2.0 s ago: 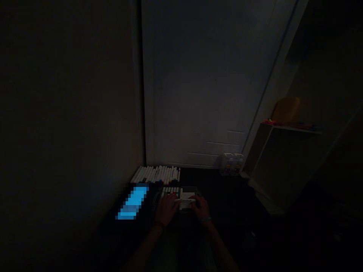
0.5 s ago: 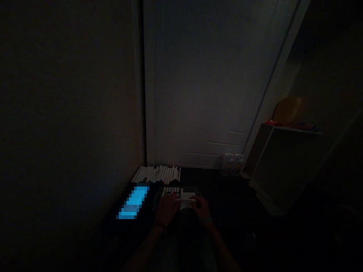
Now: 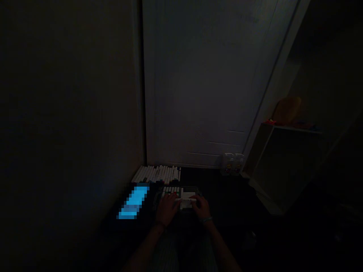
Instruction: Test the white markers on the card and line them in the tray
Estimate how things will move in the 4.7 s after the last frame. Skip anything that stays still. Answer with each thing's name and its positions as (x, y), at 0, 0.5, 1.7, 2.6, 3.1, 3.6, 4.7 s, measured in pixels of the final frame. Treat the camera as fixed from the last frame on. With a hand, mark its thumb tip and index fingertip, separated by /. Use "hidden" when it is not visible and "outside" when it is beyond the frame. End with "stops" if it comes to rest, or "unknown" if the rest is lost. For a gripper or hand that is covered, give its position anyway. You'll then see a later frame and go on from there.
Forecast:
left hand: (179, 201)/(179, 197) (179, 201)/(179, 197) (180, 204)/(185, 196) (180, 203)/(184, 195) (181, 203)/(185, 196) (180, 204)/(186, 196) (187, 214)/(188, 203)
right hand: (194, 203)/(192, 198) (194, 203)/(192, 196) (195, 200)/(194, 195) (186, 210)/(183, 204) (186, 208)/(184, 202) (191, 203)/(188, 201) (191, 204)/(189, 194)

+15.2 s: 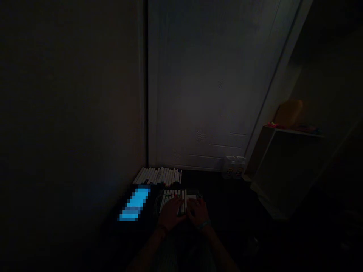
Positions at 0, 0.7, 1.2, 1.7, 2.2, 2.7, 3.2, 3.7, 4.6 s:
white marker with pink band: (180, 176) (180, 176) (180, 176) (180, 176) (180, 176) (180, 176) (180, 176) (179, 177) (188, 186)
right hand: (189, 210)/(187, 202) (189, 211)/(185, 202) (189, 210)/(186, 203) (189, 211)/(186, 201) (189, 210)/(187, 203) (197, 203)/(195, 199) (183, 179)/(183, 178) (181, 179)/(183, 176) (193, 187)/(191, 187)

